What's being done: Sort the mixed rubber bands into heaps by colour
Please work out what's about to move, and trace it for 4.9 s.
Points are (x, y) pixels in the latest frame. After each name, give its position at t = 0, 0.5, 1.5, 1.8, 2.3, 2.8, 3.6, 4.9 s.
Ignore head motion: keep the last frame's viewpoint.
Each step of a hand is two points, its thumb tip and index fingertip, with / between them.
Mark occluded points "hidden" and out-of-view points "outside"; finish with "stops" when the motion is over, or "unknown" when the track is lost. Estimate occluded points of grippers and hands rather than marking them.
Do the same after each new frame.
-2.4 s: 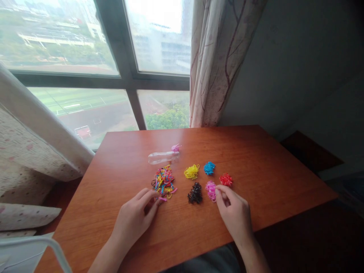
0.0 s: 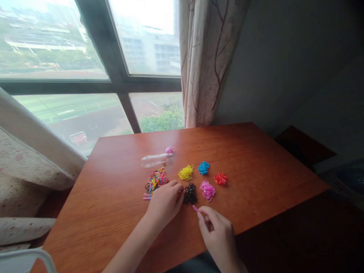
pink rubber band: (195, 208) (210, 197) hidden hidden hidden hidden hidden hidden
pink rubber band: (147, 198) (147, 198) (148, 199) (148, 198) (151, 200) (157, 199) (168, 196) (168, 196)
left hand: (182, 191)/(182, 196) (170, 194)/(170, 198) (144, 201)/(146, 200) (144, 201)/(145, 202) (148, 204)/(150, 203) (153, 202)/(156, 201) (163, 197)/(165, 199) (146, 198)/(149, 198)
right hand: (203, 213)/(197, 215) (215, 197)/(211, 197) (173, 215)/(170, 222) (171, 217)/(167, 222) (171, 217)/(167, 223) (171, 216)/(167, 221) (173, 219)/(168, 226) (180, 194)/(174, 198)

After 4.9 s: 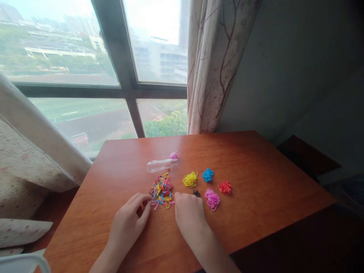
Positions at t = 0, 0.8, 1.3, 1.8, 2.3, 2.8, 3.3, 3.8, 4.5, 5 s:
pink rubber band: (172, 202) (219, 202) (217, 201) hidden hidden hidden hidden hidden hidden hidden
pink rubber band: (156, 206) (156, 206) (156, 206) (156, 206) (156, 206) (156, 206) (156, 206) (156, 207) (161, 209) (217, 199)
blue rubber band: hidden hidden hidden hidden hidden hidden (159, 202) (162, 205) (163, 211) (163, 209)
left hand: (151, 203)/(153, 204) (152, 204)/(154, 205) (152, 205)/(154, 204) (153, 205)/(154, 206) (154, 205)/(155, 204) (154, 206)/(154, 207) (156, 205)/(155, 208) (155, 209)/(158, 211) (157, 211)/(161, 212) (158, 213)/(162, 211)
right hand: (184, 201)/(179, 205) (225, 205)/(223, 208) (221, 202)/(220, 205) (205, 207)/(200, 209) (171, 221)/(167, 227) (172, 221)/(167, 229) (172, 220)/(166, 222) (170, 207)/(165, 209) (169, 209)/(165, 216) (220, 201)/(219, 201)

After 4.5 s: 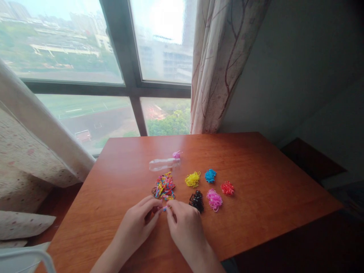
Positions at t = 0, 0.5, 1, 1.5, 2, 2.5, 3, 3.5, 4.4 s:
pink rubber band: (163, 208) (219, 200) (220, 200) hidden hidden hidden hidden hidden hidden
blue rubber band: (165, 209) (165, 208) (166, 206) (166, 207) (197, 184) (214, 173) hidden hidden hidden
yellow rubber band: hidden hidden hidden hidden hidden hidden (169, 204) (169, 204) (192, 181)
left hand: (159, 210)/(163, 210) (160, 212)/(164, 210) (161, 210)/(164, 211) (160, 210)/(162, 212) (188, 186)/(191, 189) (210, 170)/(213, 170) (173, 180)/(174, 183) (156, 201)/(156, 202) (155, 201)/(156, 205)
right hand: (171, 208)/(167, 214) (223, 201)/(222, 202) (224, 201)/(221, 201) (224, 203)/(221, 201) (186, 226)/(178, 228) (180, 229)/(173, 231) (181, 227)/(174, 231) (173, 217)/(173, 210) (195, 184)/(192, 185)

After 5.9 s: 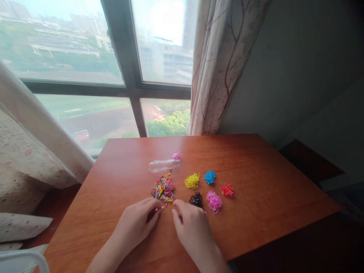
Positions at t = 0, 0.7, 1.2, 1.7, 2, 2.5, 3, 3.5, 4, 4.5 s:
pink rubber band: (160, 208) (162, 210) (168, 209) (219, 203) (218, 202) (214, 205) hidden hidden hidden hidden
red rubber band: (166, 205) (166, 205) (166, 205) (166, 205) (166, 205) (166, 205) (165, 203) (165, 201) (174, 216) (217, 201)
left hand: (158, 210)/(161, 212) (157, 210)/(159, 214) (154, 207)/(157, 211) (157, 208)/(160, 211) (157, 208)/(160, 211) (157, 208)/(160, 210) (166, 206)/(166, 206) (159, 205)/(161, 205) (165, 217)/(170, 219) (166, 217)/(171, 217)
right hand: (177, 212)/(172, 207) (167, 217)/(163, 215) (175, 213)/(171, 217) (221, 203)/(220, 207) (220, 202)/(217, 205) (219, 204)/(214, 204) (184, 230)/(177, 235) (182, 230)/(176, 234) (182, 219)/(178, 216) (216, 202)/(212, 202)

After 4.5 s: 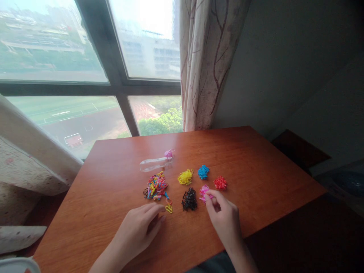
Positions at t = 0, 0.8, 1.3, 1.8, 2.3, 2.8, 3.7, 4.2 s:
red rubber band: (209, 196) (219, 184) hidden hidden hidden hidden hidden hidden
yellow rubber band: (168, 209) (168, 209) (165, 211) (168, 195) (183, 178) hidden hidden hidden
yellow rubber band: (171, 207) (171, 207) (171, 207) (170, 205) (159, 211) (160, 210) stops
red rubber band: hidden (171, 202) (171, 202) (171, 202) (161, 213) (162, 212) (160, 210) (159, 206)
left hand: (158, 216)/(164, 215) (158, 213)/(165, 209) (161, 211)/(164, 214) (163, 194)/(164, 197) (177, 179)/(178, 182) (168, 178)/(168, 180) (156, 212)/(160, 214) (154, 210)/(158, 210)
right hand: (208, 196)/(205, 197) (222, 188)/(220, 187) (181, 217)/(175, 219) (173, 216)/(171, 207) (169, 217)/(164, 221) (169, 216)/(164, 217) stops

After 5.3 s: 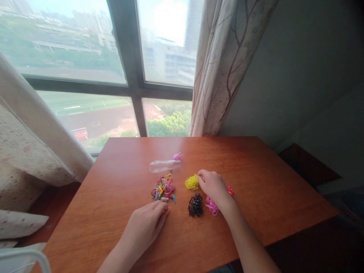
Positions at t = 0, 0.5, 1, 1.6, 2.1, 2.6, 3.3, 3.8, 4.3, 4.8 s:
red rubber band: (168, 209) (168, 208) (211, 194) (228, 189) hidden hidden hidden hidden hidden hidden
black rubber band: hidden hidden hidden hidden hidden hidden hidden (169, 214) (178, 218) (198, 208)
heap of mixed-colour rubber bands: (164, 189) (164, 189) (164, 189) (164, 189) (164, 189) (163, 188) (163, 199) stops
left hand: (165, 210)/(165, 215) (163, 211)/(166, 213) (210, 197)/(211, 199) (226, 194)/(225, 189) (161, 180)/(160, 180) (153, 193)/(157, 193) (155, 202)/(159, 200) (155, 201)/(159, 198) (155, 201)/(159, 199) (154, 201)/(159, 196)
right hand: (201, 177)/(199, 178) (195, 194)/(192, 198) (176, 233)/(174, 239) (178, 235)/(173, 237) (175, 226)/(168, 224) (168, 199)/(165, 184) (176, 222)/(168, 204) (174, 221)/(169, 217) (182, 221)/(179, 223) (201, 210)/(198, 209)

